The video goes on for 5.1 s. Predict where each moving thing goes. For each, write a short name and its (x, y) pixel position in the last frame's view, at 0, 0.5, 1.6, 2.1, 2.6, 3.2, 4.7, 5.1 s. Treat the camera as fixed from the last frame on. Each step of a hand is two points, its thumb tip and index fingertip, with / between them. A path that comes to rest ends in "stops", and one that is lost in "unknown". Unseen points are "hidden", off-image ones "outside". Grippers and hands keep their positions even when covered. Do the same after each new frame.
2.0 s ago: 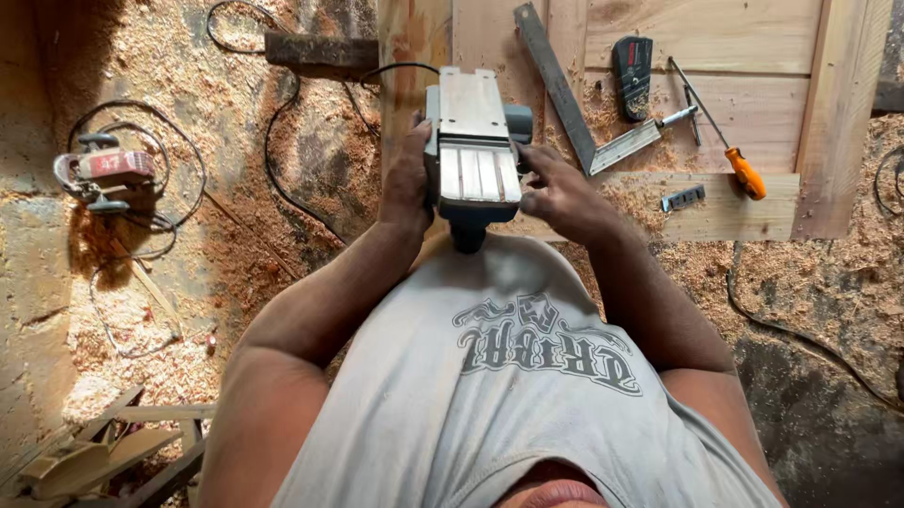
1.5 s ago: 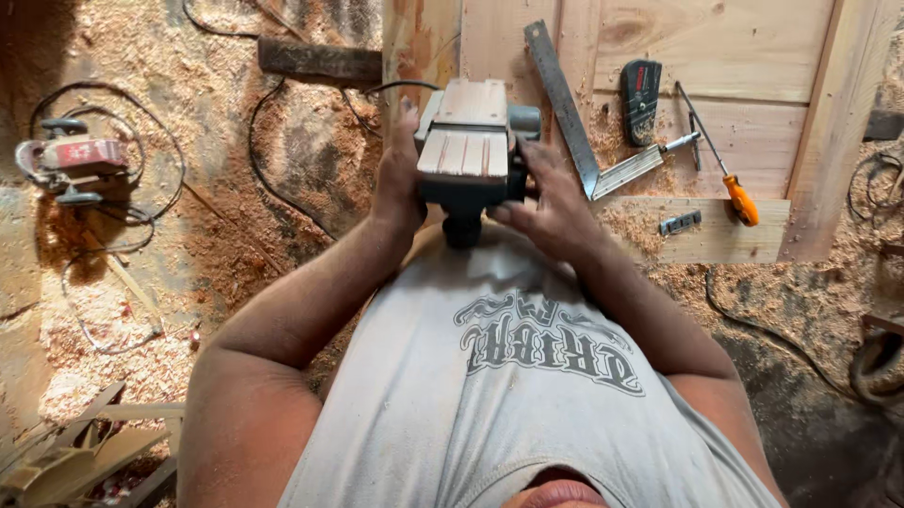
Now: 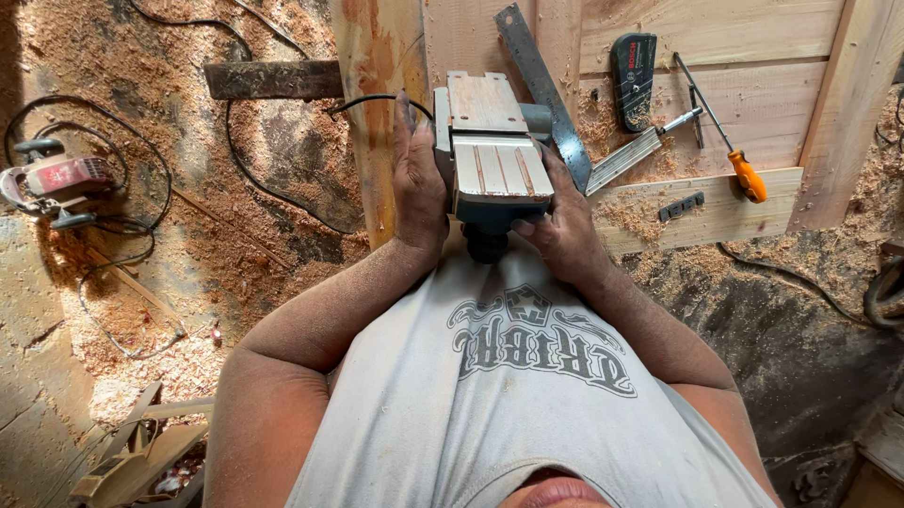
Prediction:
electric hand planer: (489, 148) (493, 150) (495, 151) (494, 150) (501, 149) (492, 144) (516, 189) (518, 186)
metal T-handle socket wrench: (691, 116) (691, 116) (691, 116) (691, 116) (691, 116) (691, 116) (792, 94) (587, 189)
left hand: (419, 128)/(398, 91) (428, 132)/(401, 91) (427, 125)/(406, 85) (428, 124)/(409, 88) (433, 120)/(420, 89) (461, 120)/(454, 67) (488, 201)/(450, 168) (493, 195)/(459, 162)
right hand: (514, 216)/(531, 144) (519, 217)/(533, 146) (512, 215)/(533, 151) (518, 210)/(542, 142) (521, 210)/(546, 142) (508, 250)/(520, 159) (757, 82)/(751, 85) (570, 186)/(558, 192)

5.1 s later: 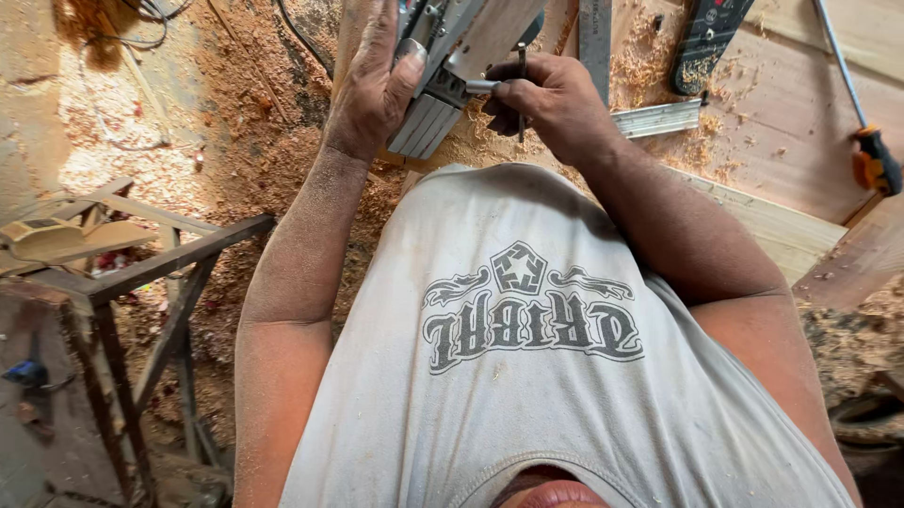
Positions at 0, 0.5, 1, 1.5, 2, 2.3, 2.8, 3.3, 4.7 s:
electric hand planer: (449, 59) (480, 42) (472, 36) (476, 35) (465, 28) (466, 29) (464, 33) (464, 31) outside
metal T-handle socket wrench: (506, 89) (489, 78) (477, 78) (636, 28) (512, 78) (449, 60) (477, 66) (463, 64) (756, 128)
steel try square: (595, 68) (595, 68) (595, 68) (595, 68) (595, 68) (595, 68) (595, 68) (595, 68) (595, 45)
left hand: (410, 56)/outside (459, 37)/outside (465, 37)/outside (457, 42)/outside (423, 36)/outside (432, 33)/outside (446, 31)/outside (443, 29)/outside (392, 9)/outside
right hand: (501, 82)/(487, 86) (503, 73)/(492, 75) (505, 73)/(500, 68) (653, 50)/(648, 33) (528, 86)/(526, 79) (467, 74)/(463, 53) (487, 60)/(502, 0) (477, 58)/outside outside

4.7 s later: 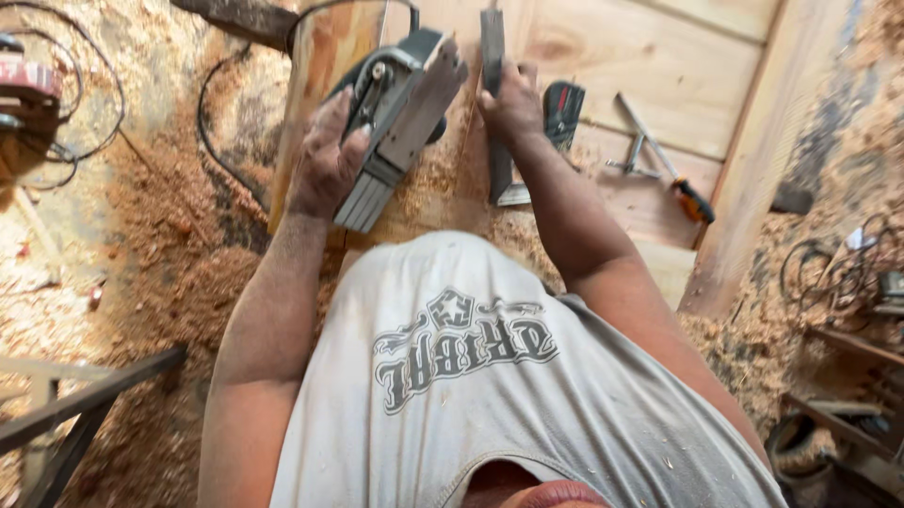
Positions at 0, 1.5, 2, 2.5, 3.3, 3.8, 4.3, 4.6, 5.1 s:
electric hand planer: (395, 124) (404, 137) (410, 128) (413, 132) (414, 133) (413, 137) (405, 139) (416, 141) (389, 157)
steel try square: (499, 152) (477, 165) (501, 96) (497, 83) (485, 83) (482, 76) (514, 107) (555, 218) (536, 245)
left hand: (361, 132)/(346, 89) (383, 128)/(371, 86) (391, 130)/(389, 95) (398, 138)/(396, 109) (399, 135)/(406, 137) (401, 137)/(409, 134) (389, 137)/(382, 102) (389, 139)/(390, 106) (389, 161)/(371, 87)
right hand: (482, 94)/(505, 54) (496, 105)/(480, 99) (449, 146)/(452, 133) (450, 138)/(461, 132) (446, 136)/(457, 130) (446, 132)/(459, 134) (459, 151)/(473, 149) (493, 210)/(494, 182) (400, 246)/(380, 215)

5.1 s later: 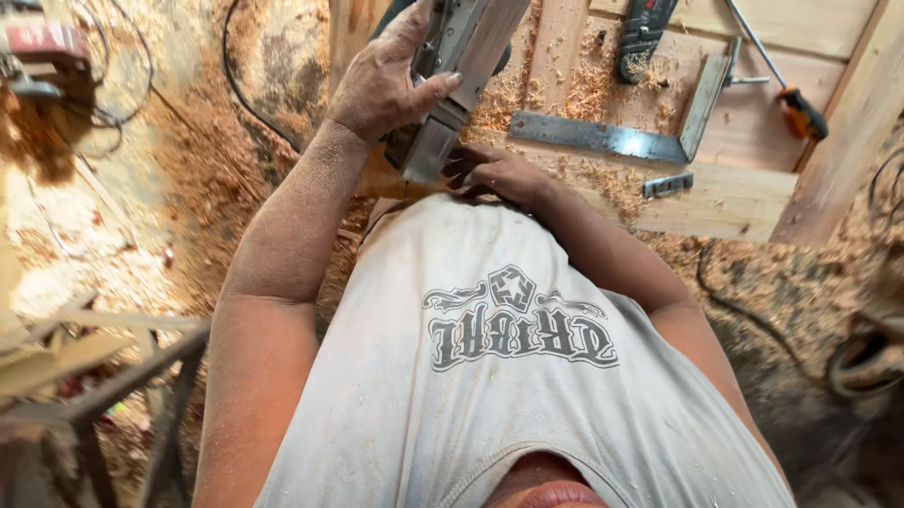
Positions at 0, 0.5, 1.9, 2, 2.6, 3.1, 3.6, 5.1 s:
electric hand planer: (455, 73) (466, 71) (482, 23) (483, 20) (483, 38) stops
left hand: (454, 77)/outside (456, 27)/outside outside outside outside outside outside outside
right hand: (471, 180)/(446, 149) (474, 172)/(454, 147) (480, 93)/(506, 77) (480, 94)/(508, 78) (475, 111)/(505, 87) (475, 117)/(502, 95) (479, 120)/(505, 91) (483, 105)/(509, 89)

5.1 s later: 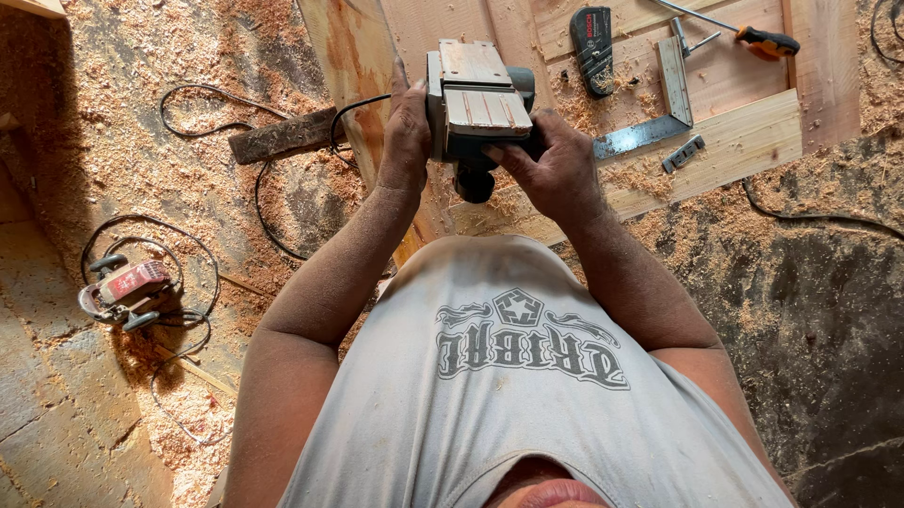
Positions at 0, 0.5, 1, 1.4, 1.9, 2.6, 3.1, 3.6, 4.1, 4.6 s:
electric hand planer: (476, 102) (476, 111) (494, 151) (528, 165) (531, 165) (527, 166) (526, 168) (525, 166) (465, 140) (421, 165)
steel try square: (650, 133) (650, 133) (650, 133) (650, 133) (650, 133) (650, 133) (650, 133) (650, 133) (650, 133) (629, 125)
left hand: (416, 85)/(396, 64) (414, 107)/(395, 82) (438, 133)/(443, 111) (474, 132)/(482, 116) (478, 136)/(495, 132) (470, 138)/(455, 123) (469, 137)/(462, 122) (471, 135)/(487, 131) (446, 119)/(441, 87) (387, 178)/(373, 121)
right hand: (492, 149)/(508, 129) (488, 167)/(500, 140) (511, 219)/(521, 195) (548, 214)/(556, 196) (551, 218)/(565, 194) (544, 224)/(557, 200) (543, 220)/(558, 194) (541, 225)/(553, 196) (492, 238)/(479, 207) (534, 166)/(544, 138)

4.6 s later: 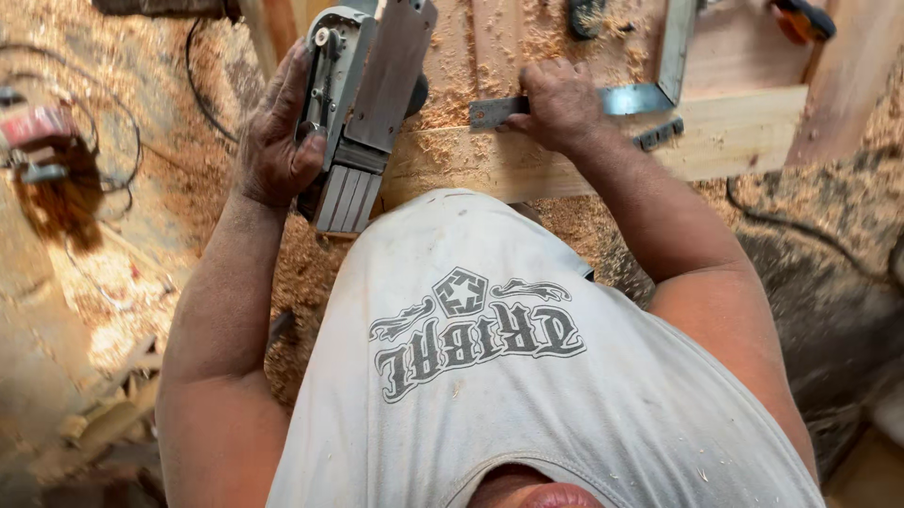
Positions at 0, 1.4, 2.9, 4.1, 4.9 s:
electric hand planer: (364, 113) (344, 112) (347, 114) (342, 113) (336, 122)
steel try square: (624, 100) outside outside outside (424, 23)
left hand: (319, 122)/(302, 42) (324, 122)/(320, 90) (328, 119)/(322, 91) (328, 122)/(322, 95) (317, 130)/(310, 94)
right hand: (509, 121)/(527, 88) (394, 90)/(397, 79) (383, 93)/(391, 74) (382, 97)/(392, 75) (404, 65)/(413, 69)

